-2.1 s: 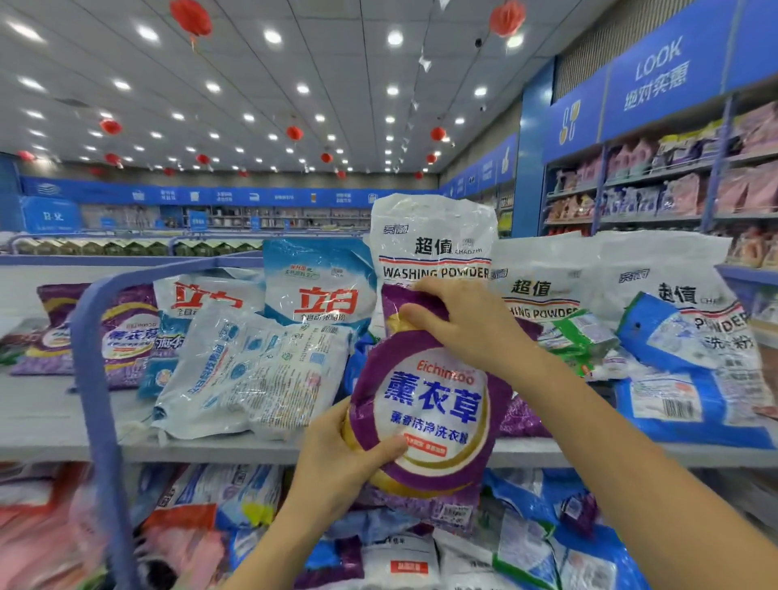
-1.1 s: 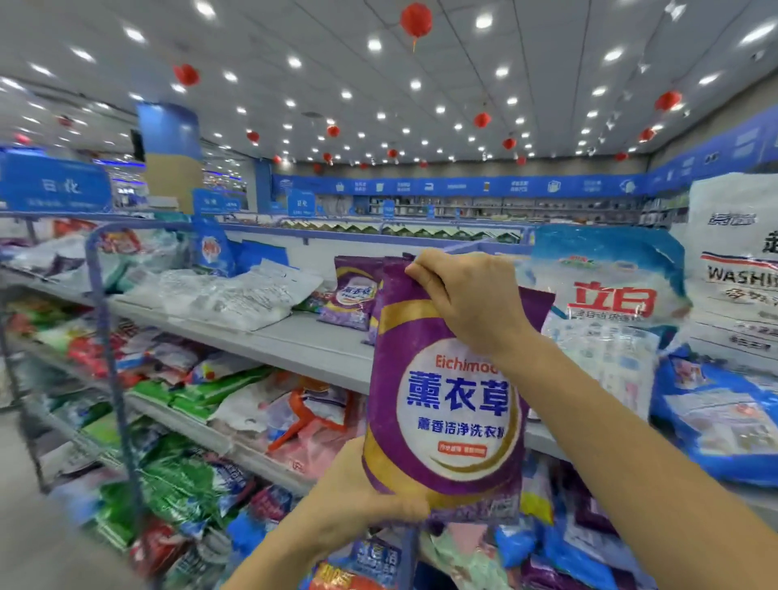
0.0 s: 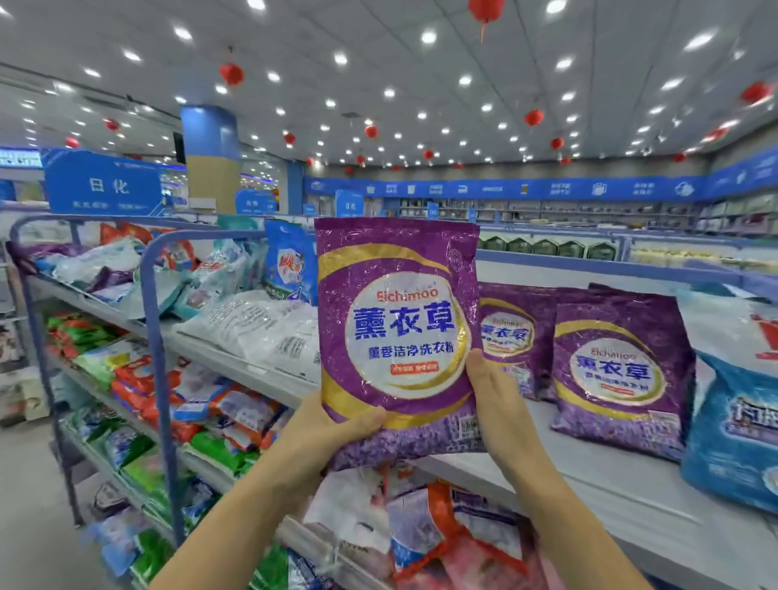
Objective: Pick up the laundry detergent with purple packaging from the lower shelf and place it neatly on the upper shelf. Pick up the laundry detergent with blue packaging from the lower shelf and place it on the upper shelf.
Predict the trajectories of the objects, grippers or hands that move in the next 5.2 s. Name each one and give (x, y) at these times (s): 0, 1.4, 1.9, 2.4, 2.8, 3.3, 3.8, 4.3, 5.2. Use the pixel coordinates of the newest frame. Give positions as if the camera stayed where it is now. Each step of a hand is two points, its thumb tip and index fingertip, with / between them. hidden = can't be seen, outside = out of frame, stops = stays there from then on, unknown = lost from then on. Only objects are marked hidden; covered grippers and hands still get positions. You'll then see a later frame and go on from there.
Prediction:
purple lavender detergent bag: (401, 341) (504, 347) stops
left hand: (393, 425)/(391, 379) (465, 336)/(458, 325) (471, 326)/(480, 324) outside unknown
right hand: (470, 354)/(431, 367) (536, 342)/(555, 327) outside unknown

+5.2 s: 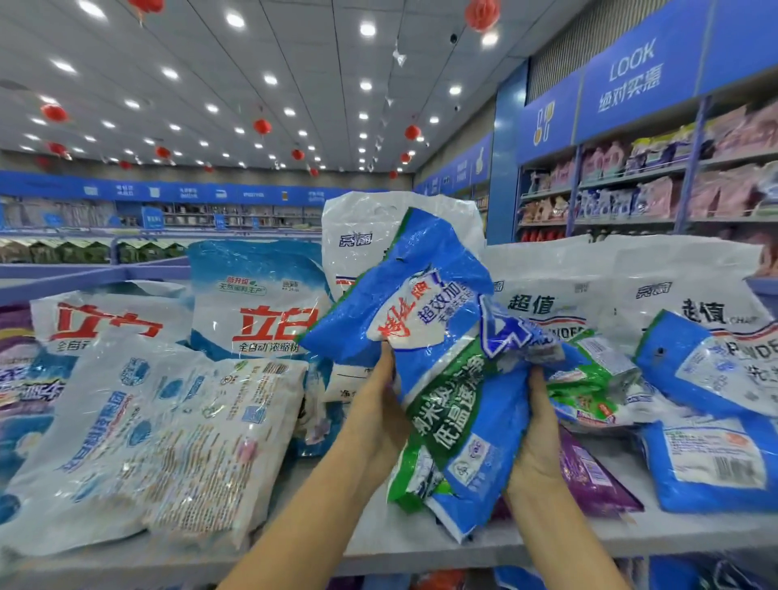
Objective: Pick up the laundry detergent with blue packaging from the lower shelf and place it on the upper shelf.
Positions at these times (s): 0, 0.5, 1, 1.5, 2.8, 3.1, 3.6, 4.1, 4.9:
blue Diao detergent bag: (438, 359) (384, 391) (379, 401) (389, 373) hidden hidden hidden outside outside
left hand: (393, 343)/(423, 342) (361, 378)/(349, 349) (331, 369)/(336, 364) (345, 434)/(339, 380) unknown
right hand: (522, 364)/(489, 353) (443, 313)/(448, 304) (385, 301)/(413, 236) (318, 263)/(341, 258) unknown

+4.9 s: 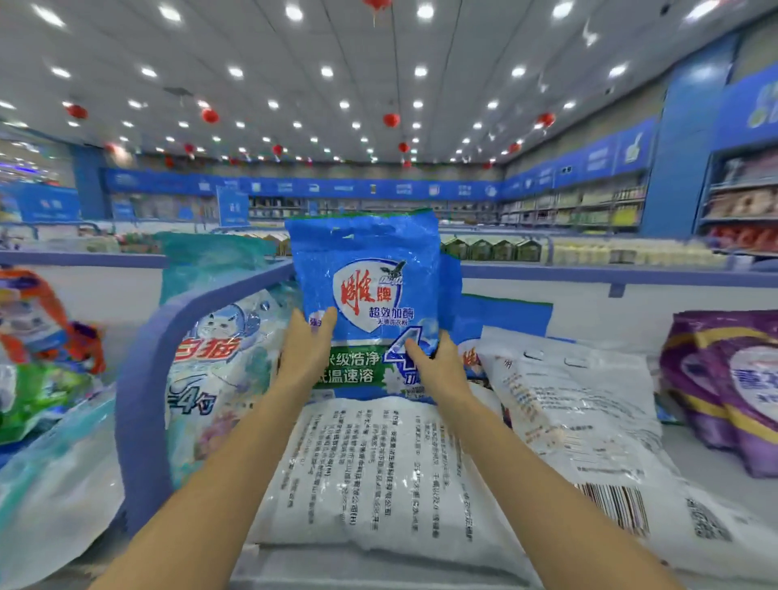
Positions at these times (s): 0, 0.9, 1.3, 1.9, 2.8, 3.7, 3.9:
white Chaozhi washing powder bag: (596, 438) (600, 432) (679, 386) (668, 367) (652, 383) (641, 381) (661, 365)
left hand: (331, 307)/(313, 310) (449, 354)/(435, 322) (543, 368)/(543, 378) (647, 346)/(586, 349) (604, 278)/(609, 288) (692, 504)/(634, 438) (689, 499)/(635, 440)
right hand: (403, 336)/(419, 333) (562, 404)/(585, 429) outside/(770, 357) outside outside (774, 273)/(772, 275) outside

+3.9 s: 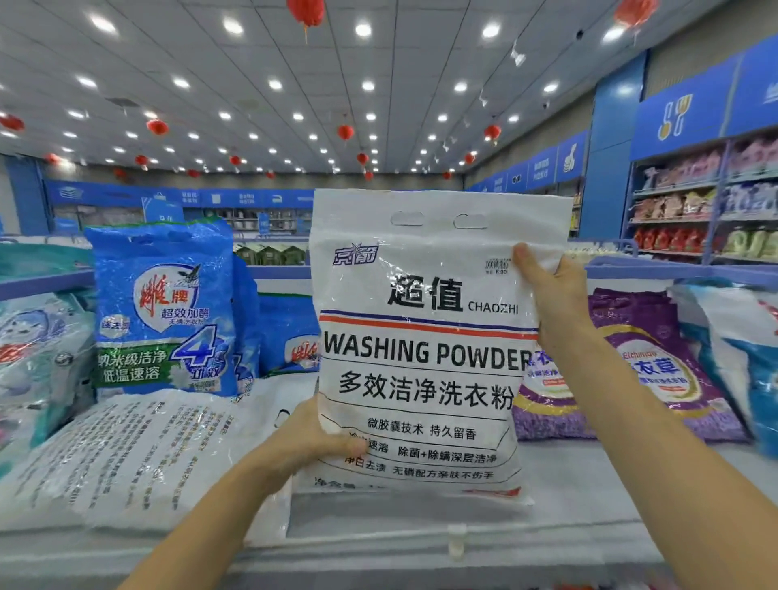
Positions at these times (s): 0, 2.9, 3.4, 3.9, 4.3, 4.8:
white Chaozhi washing powder bag: (425, 347) hidden outside outside outside outside

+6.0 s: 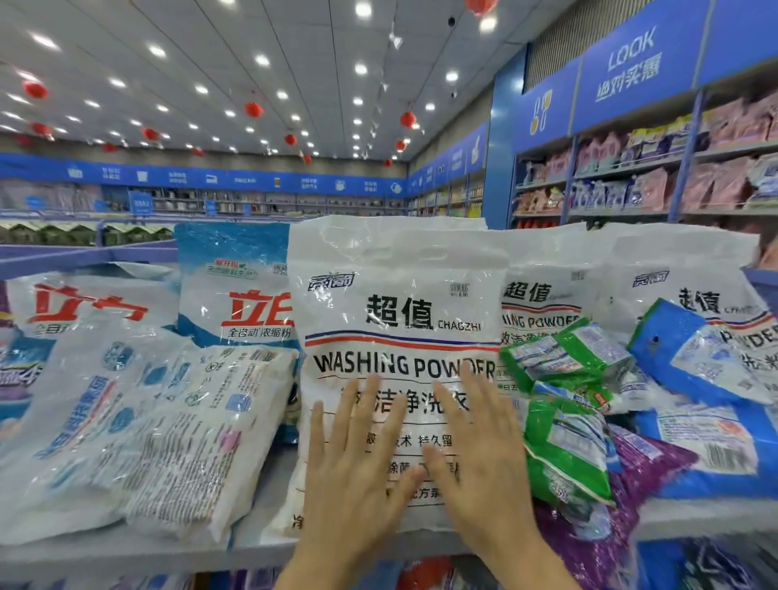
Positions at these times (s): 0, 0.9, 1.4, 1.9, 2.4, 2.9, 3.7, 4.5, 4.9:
white Chaozhi washing powder bag: (399, 371) (403, 387) stops
green and white Ariel detergent bag: (568, 448) (574, 390) (629, 387) (648, 393) (737, 428) (727, 480) (715, 475) (763, 494) (746, 491)
left hand: (419, 447)/(397, 387) (508, 513)/(496, 488) (615, 464)/(524, 393) (623, 431)/(617, 403) (635, 481)/(588, 423) (618, 467)/(586, 443) (516, 453)/(544, 469) (706, 378)/(667, 351) (716, 325)/(687, 335)
right hand: (432, 425)/(435, 373) (604, 372)/(607, 367) (640, 296)/(647, 301) (732, 360)/(716, 344) (714, 343)/(728, 338) (691, 346)/(710, 327) (735, 339)/(737, 314) (704, 361)/(718, 344) (731, 358)/(738, 335)

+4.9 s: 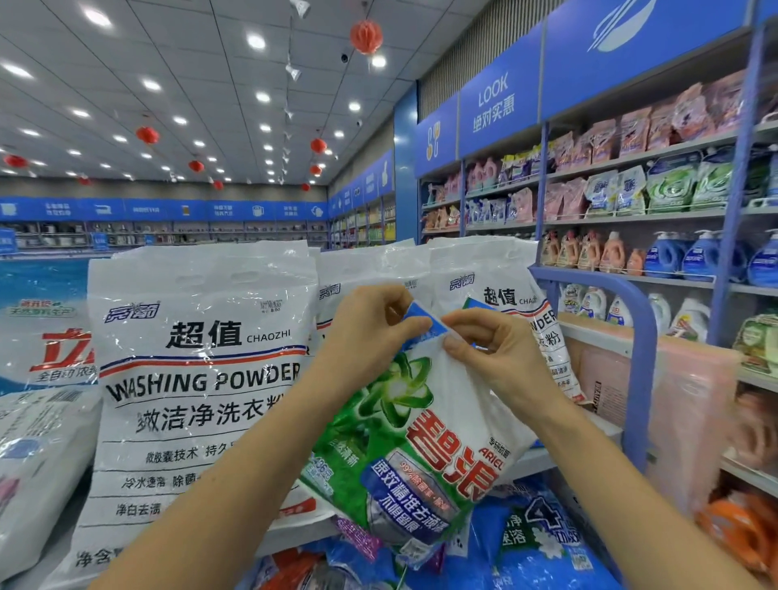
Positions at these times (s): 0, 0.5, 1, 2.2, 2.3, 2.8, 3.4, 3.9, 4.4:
green and white Ariel detergent bag: (413, 438) (379, 423) (426, 400) (388, 384) (388, 384) (371, 349) outside hidden hidden
left hand: (428, 315)/(412, 325) (412, 277)/(399, 281) (328, 329)/(326, 326) (316, 314)/(315, 331) (315, 311)/(316, 329) (318, 379)/(329, 361) outside unknown
right hand: (439, 339)/(438, 321) (456, 389)/(456, 407) (433, 295)/(451, 299) (448, 309)/(439, 327) (445, 306)/(437, 322) (419, 227)/(409, 247) outside unknown

